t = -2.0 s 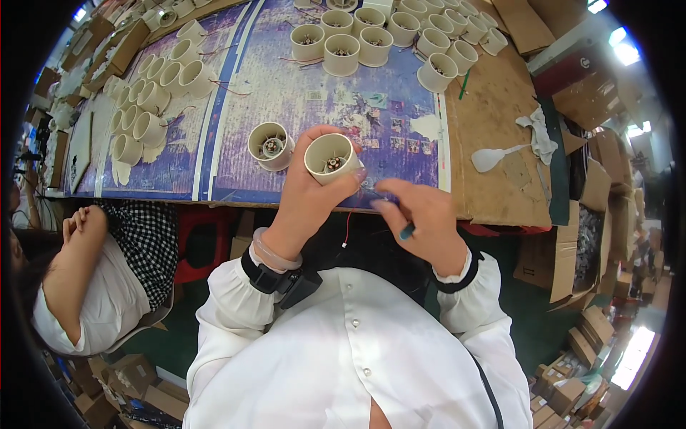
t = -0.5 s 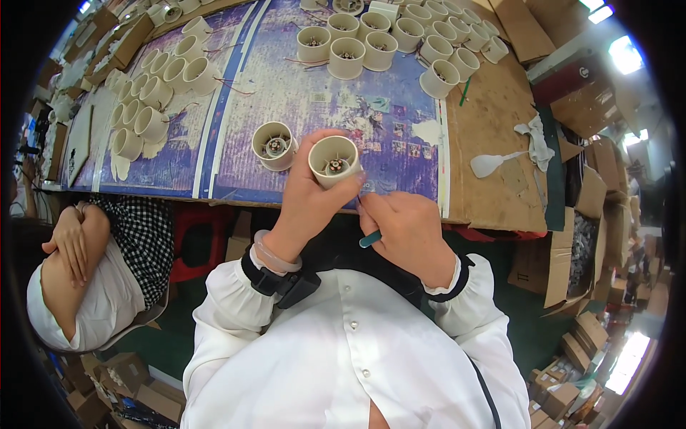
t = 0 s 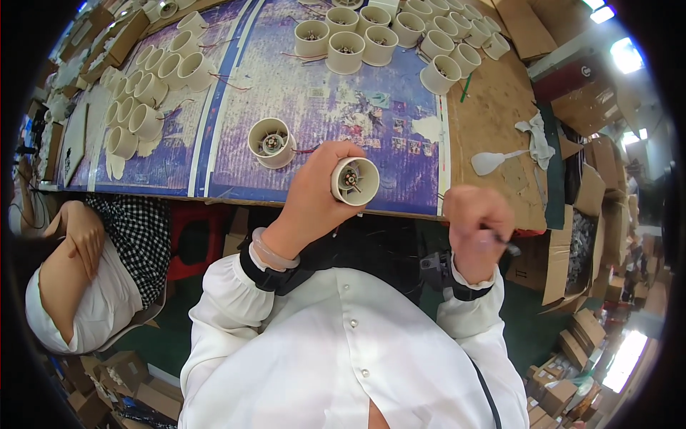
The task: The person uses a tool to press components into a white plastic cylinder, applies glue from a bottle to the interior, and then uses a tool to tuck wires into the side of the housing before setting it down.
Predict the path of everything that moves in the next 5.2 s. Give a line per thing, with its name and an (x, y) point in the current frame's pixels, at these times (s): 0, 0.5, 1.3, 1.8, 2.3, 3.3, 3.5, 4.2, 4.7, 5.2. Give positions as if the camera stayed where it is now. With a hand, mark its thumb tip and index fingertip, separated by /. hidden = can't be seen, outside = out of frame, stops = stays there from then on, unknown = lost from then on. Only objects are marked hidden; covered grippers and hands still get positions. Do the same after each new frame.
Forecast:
white plastic cylinder with wires: (355, 181) (356, 182) (352, 182) (351, 178) (352, 177) (352, 178) (352, 179) (333, 149) (327, 150) (316, 214)
teal-handled tweezers: (482, 230) (419, 185) (400, 192) (406, 190) (406, 189) (404, 194) (399, 195) (457, 200) (433, 206) (453, 268)
left hand: (365, 193)/(355, 155) (365, 199)/(361, 158) (363, 197)/(357, 156) (366, 198)/(355, 153) (367, 197)/(354, 151) (368, 197)/(355, 153) (361, 197)/(354, 156) (303, 121)/(350, 132) (290, 118)/(353, 132) (314, 223)/(336, 180)
right hand: (450, 226)/(450, 230) (463, 143)/(421, 190) (435, 156)/(396, 197) (458, 157)/(409, 197) (456, 155)/(404, 193) (450, 164)/(402, 198) (437, 164)/(395, 198) (514, 178)/(466, 201) (422, 178)/(401, 191) (422, 223)/(420, 221)

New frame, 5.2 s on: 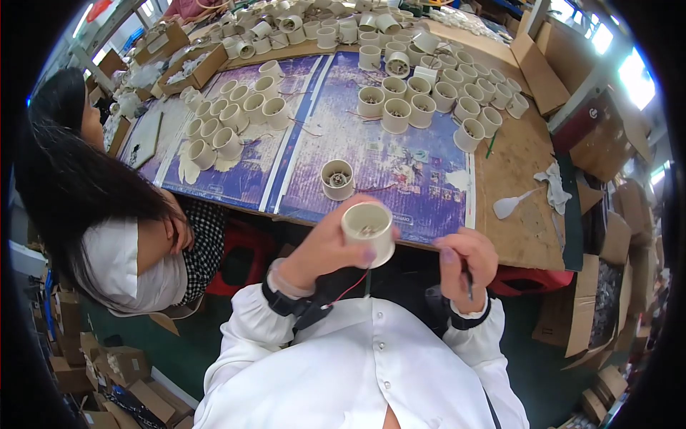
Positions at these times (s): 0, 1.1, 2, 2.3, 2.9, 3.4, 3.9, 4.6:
white plastic cylinder with wires: (368, 233) (340, 182) (338, 177) stops
white plastic cylinder with wires: (396, 115) (399, 115) (391, 238) (394, 222) (389, 212) (379, 206) (381, 211) (379, 214)
teal-handled tweezers: (467, 277) hidden (457, 249) (454, 223) (429, 232) (422, 232) (437, 242) (431, 242)
left hand: (368, 233)/(384, 210) (349, 192)/(321, 165) (381, 230)/(383, 205) (377, 210)/(398, 196) (367, 195)/(384, 188) (390, 222)/(375, 185) (393, 231)/(381, 192) (385, 225)/(373, 199)
right hand: (445, 242)/(443, 239) (396, 132)/(403, 119) (417, 252)/(416, 245) (418, 225)/(416, 211) (402, 224)/(410, 200) (399, 225)/(406, 203) (411, 222)/(411, 212) (408, 223)/(414, 220)

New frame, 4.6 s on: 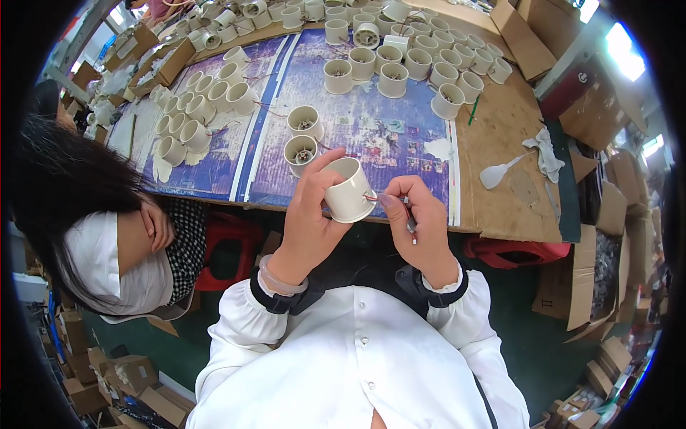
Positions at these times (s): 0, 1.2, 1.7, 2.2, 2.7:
white plastic cylinder with wires: (348, 191) (352, 192) (355, 192) (371, 201) (375, 197)
teal-handled tweezers: (409, 218) (408, 231) (406, 239) (479, 207) (426, 201)
left hand: (359, 203)/(341, 176) (363, 208)/(342, 179) (365, 204)/(352, 167) (380, 220)/(367, 176) (381, 217)/(378, 175)
right hand: (382, 198)/(388, 195) (375, 208)/(383, 205) (376, 217)/(380, 212) (506, 187)/(468, 199) (460, 166)/(422, 198)

